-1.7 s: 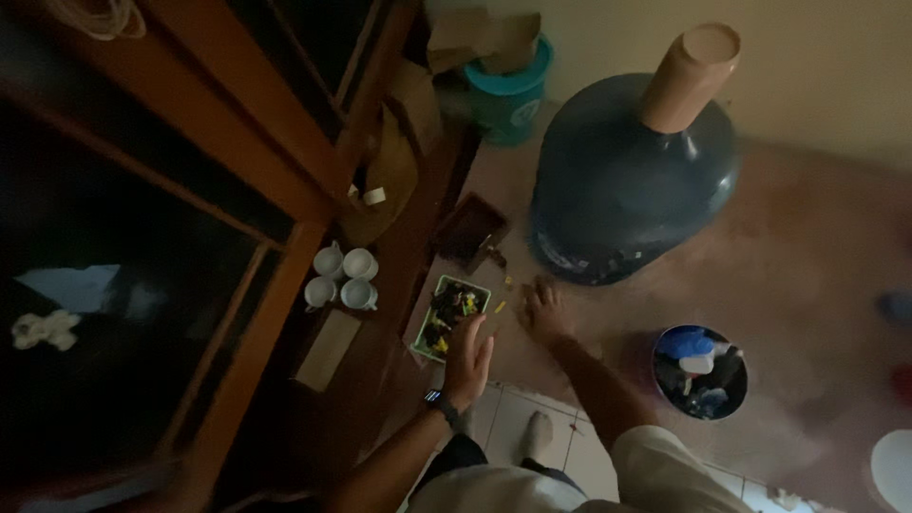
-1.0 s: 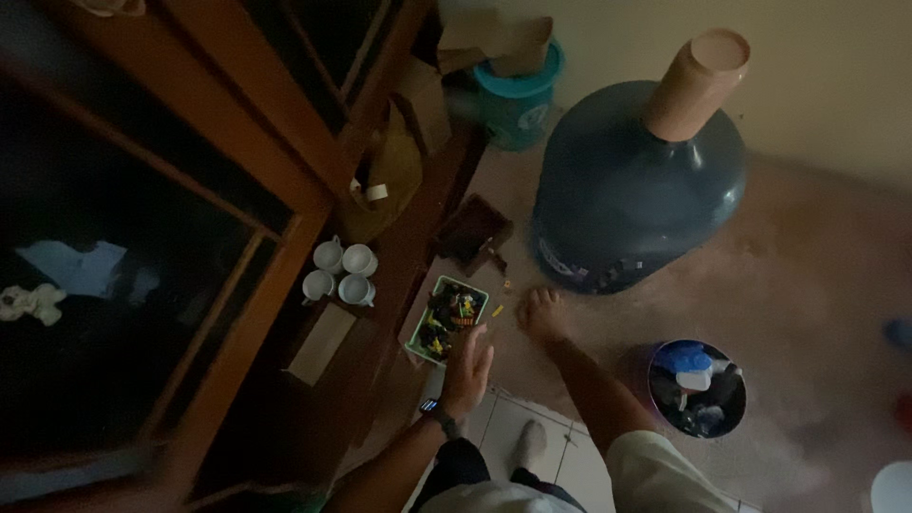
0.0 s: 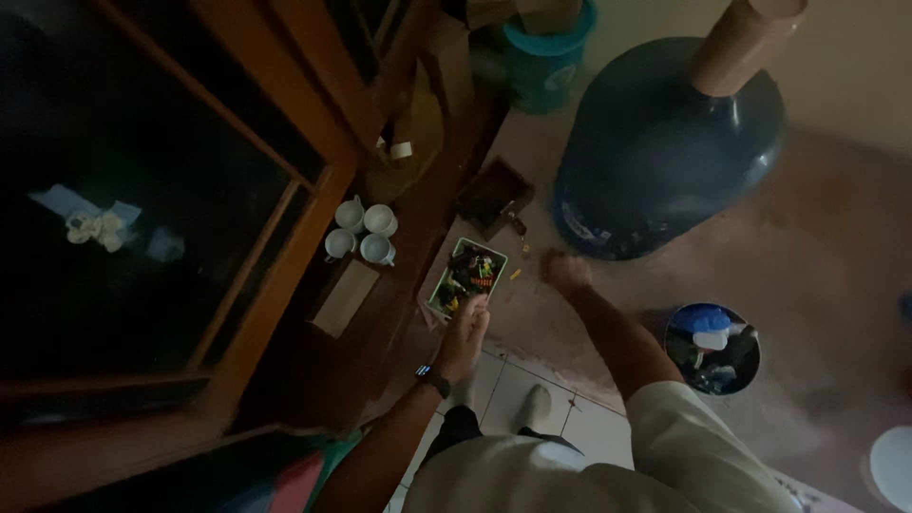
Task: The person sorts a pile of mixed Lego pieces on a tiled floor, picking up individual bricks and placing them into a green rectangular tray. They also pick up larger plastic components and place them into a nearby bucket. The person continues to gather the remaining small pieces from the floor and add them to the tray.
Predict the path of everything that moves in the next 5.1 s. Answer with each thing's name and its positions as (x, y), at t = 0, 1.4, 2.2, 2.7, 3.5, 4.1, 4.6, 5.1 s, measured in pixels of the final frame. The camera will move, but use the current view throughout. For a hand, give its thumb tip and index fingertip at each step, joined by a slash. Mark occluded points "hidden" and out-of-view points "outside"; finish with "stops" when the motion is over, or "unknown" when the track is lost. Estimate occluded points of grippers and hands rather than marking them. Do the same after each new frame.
long yellow Lego brick: (514, 275) (514, 275) (514, 275) (514, 275) (534, 263) (548, 254) hidden hidden
bunch of small mixed Lego pieces: hidden (573, 275) (573, 275) (576, 269) (552, 265) (553, 270) hidden hidden
left hand: (486, 312)/(486, 294) (449, 300)/(449, 301) (439, 289)/(433, 287) (527, 321)/(521, 302) (531, 283)/(519, 256) (548, 288)/(539, 258) (530, 308)/(524, 282) (530, 302)/(519, 279)
right hand: (548, 276)/(551, 263) (471, 300)/(465, 286) (515, 274)/(523, 259) (567, 271)/(582, 260) (574, 287)/(573, 270) (559, 285)/(557, 263) (526, 280)/(520, 252) (524, 270)/(523, 257)

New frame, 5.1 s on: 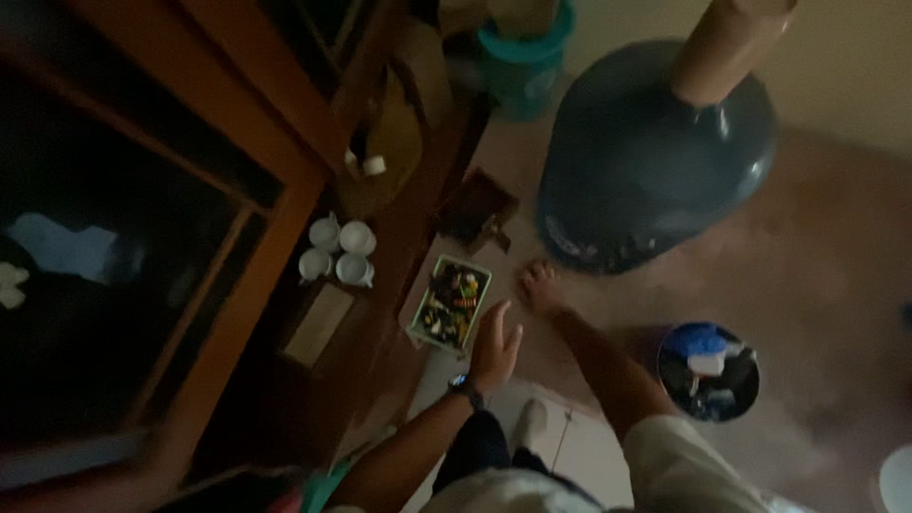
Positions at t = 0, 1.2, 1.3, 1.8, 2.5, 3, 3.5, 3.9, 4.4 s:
bunch of small mixed Lego pieces: hidden hidden hidden (523, 287) (474, 285) hidden hidden hidden hidden
left hand: (519, 327)/(507, 302) (497, 304)/(494, 285) (486, 302)/(482, 284) (437, 297)/(441, 286) (449, 297)/(446, 282) (458, 297)/(451, 283) (529, 302)/(532, 284) (533, 269)/(527, 267) (530, 273)/(527, 279)
right hand: (513, 290)/(513, 275) (522, 294)/(534, 290) (522, 294)/(534, 284) (550, 263)/(534, 267) (467, 312)/(468, 305) (537, 290)/(540, 279) (560, 306)/(548, 288) (565, 316)/(554, 294) (568, 295)/(571, 290)

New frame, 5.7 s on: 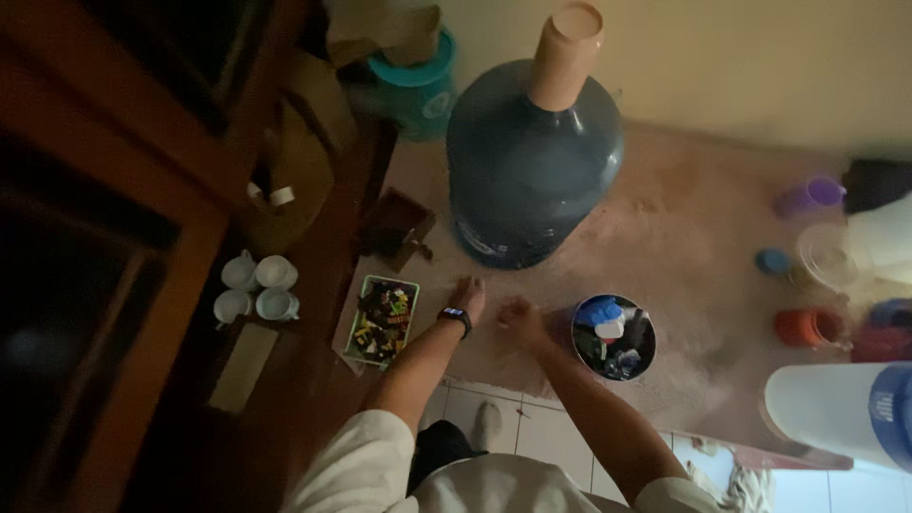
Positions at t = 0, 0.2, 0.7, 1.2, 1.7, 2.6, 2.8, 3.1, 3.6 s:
black plastic toy component: hidden hidden hidden hidden hidden (396, 230) (390, 227) (451, 267) (472, 312)
left hand: (478, 283)/(475, 286) (468, 294)/(469, 290) (383, 300)/(383, 307) (387, 309)/(378, 298) (388, 315)/(388, 316) (390, 240)/(391, 228) (378, 230)/(378, 218) (441, 284)/(434, 269) (445, 300)/(443, 289)
right hand: (500, 307)/(501, 301) (499, 308)/(499, 307) (427, 302)/(436, 304) (407, 316)/(404, 310) (461, 312)/(463, 304) (469, 316)/(471, 308) (472, 310)/(473, 304) (472, 284)/(466, 278) (482, 304)/(483, 305)

